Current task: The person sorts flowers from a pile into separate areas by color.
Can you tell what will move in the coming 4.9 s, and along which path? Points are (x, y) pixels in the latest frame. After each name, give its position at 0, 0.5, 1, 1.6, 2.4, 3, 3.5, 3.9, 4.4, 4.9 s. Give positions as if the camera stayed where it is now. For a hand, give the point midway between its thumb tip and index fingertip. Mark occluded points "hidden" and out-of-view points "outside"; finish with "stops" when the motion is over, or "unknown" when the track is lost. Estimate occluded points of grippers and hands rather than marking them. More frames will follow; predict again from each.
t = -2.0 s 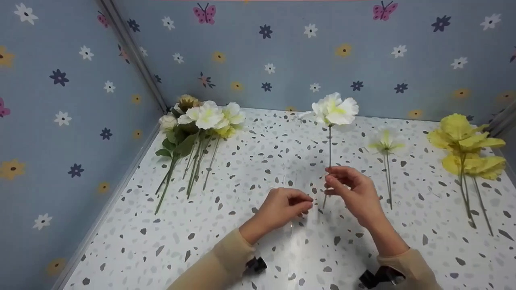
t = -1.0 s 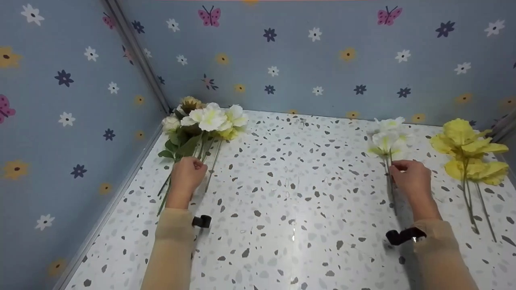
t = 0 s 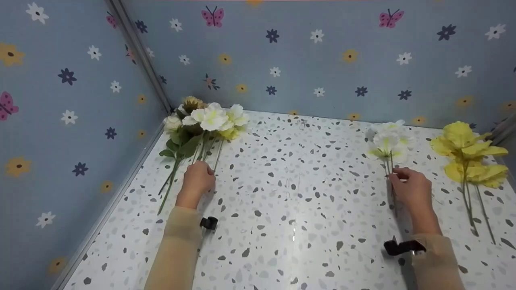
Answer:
white flower with thin stem: (231, 127) (233, 123) (244, 107) (275, 106) (329, 121) (330, 121) (349, 109) (381, 127) (379, 137) (378, 137)
left hand: (206, 173) (223, 164) (237, 161) (278, 171) (306, 196) (309, 202) (304, 200) (271, 174) (236, 159) (185, 154)
right hand: (384, 167) (386, 169) (389, 166) (339, 161) (308, 176) (310, 176) (334, 163) (372, 161) (373, 169) (374, 170)

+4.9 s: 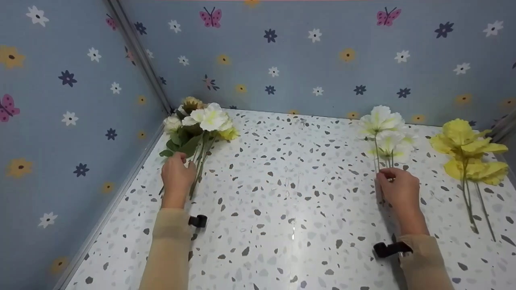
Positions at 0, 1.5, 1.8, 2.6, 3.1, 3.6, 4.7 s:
white flower with thin stem: (208, 126) (199, 117) (190, 114) (210, 108) (250, 107) (316, 130) (337, 137)
left hand: (184, 154) (193, 155) (192, 151) (215, 146) (254, 152) (295, 181) (307, 198)
right hand: (373, 169) (374, 169) (374, 170) (374, 168) (355, 161) (312, 172) (312, 173)

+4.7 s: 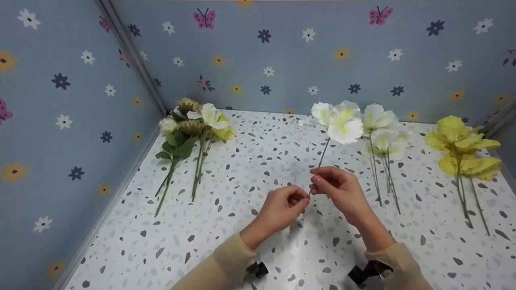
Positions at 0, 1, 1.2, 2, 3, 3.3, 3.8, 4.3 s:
white flower with thin stem: (331, 135) (395, 137) stops
white flower with thin stem: (209, 123) (209, 123) (209, 123) (209, 123) (209, 123) (209, 121) (193, 107) (222, 111)
tan sunflower with green leaves: (185, 143) (185, 143) (185, 143) (185, 143) (182, 134) (183, 126) (178, 108) (220, 107)
left hand: (303, 197) (229, 158) (214, 156) (166, 168) (167, 166) (165, 156) (173, 144) (208, 151)
right hand: (307, 172) (385, 159) (382, 164) stops

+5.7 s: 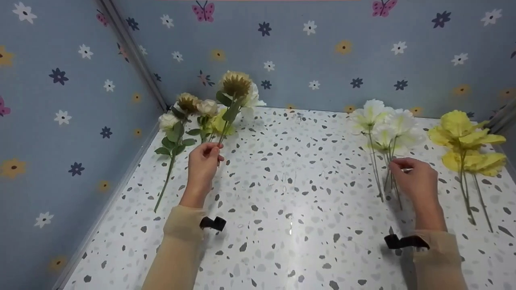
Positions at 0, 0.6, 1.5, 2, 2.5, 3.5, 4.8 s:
white flower with thin stem: (244, 106) (277, 109) (305, 121) (301, 128) (230, 144) stops
tan sunflower with green leaves: (231, 106) (258, 108) (295, 118) (270, 104) (254, 93) (309, 128) (318, 130)
left hand: (215, 143) (236, 148) (265, 159) (249, 150) (240, 144) (295, 177) (215, 149)
right hand: (383, 158) (330, 163) (276, 144) (268, 157) (246, 156) (295, 166) (310, 154)

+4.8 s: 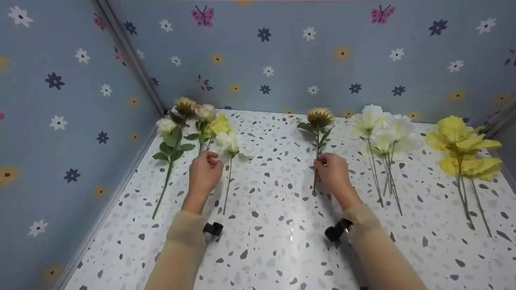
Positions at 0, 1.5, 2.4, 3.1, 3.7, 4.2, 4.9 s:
white flower with thin stem: (231, 153) (233, 113) (314, 140) (331, 133) (350, 109) (407, 116) (399, 130)
left hand: (215, 155) (232, 152) (297, 185) (302, 192) (287, 182) (214, 158) (191, 170)
right hand: (310, 159) (322, 165) (297, 169) (306, 165) (333, 148) (394, 140) (386, 157)

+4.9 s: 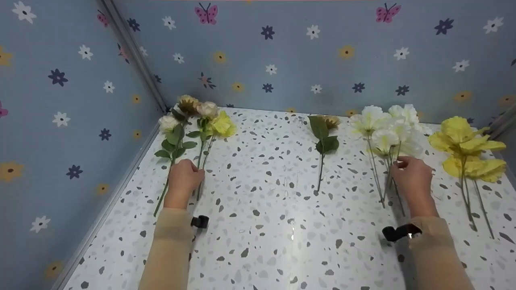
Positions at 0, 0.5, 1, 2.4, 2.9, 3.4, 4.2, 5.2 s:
yellow flower with thin stem: (218, 131) (218, 131) (218, 133) (305, 110) (321, 117) (349, 116) (377, 100) (481, 139)
left hand: (193, 168) (193, 173) (192, 170) (286, 174) (300, 185) (305, 195) (290, 185) (197, 167)
right hand: (389, 157) (392, 158) (390, 159) (311, 165) (300, 170) (311, 164) (352, 153) (472, 178)

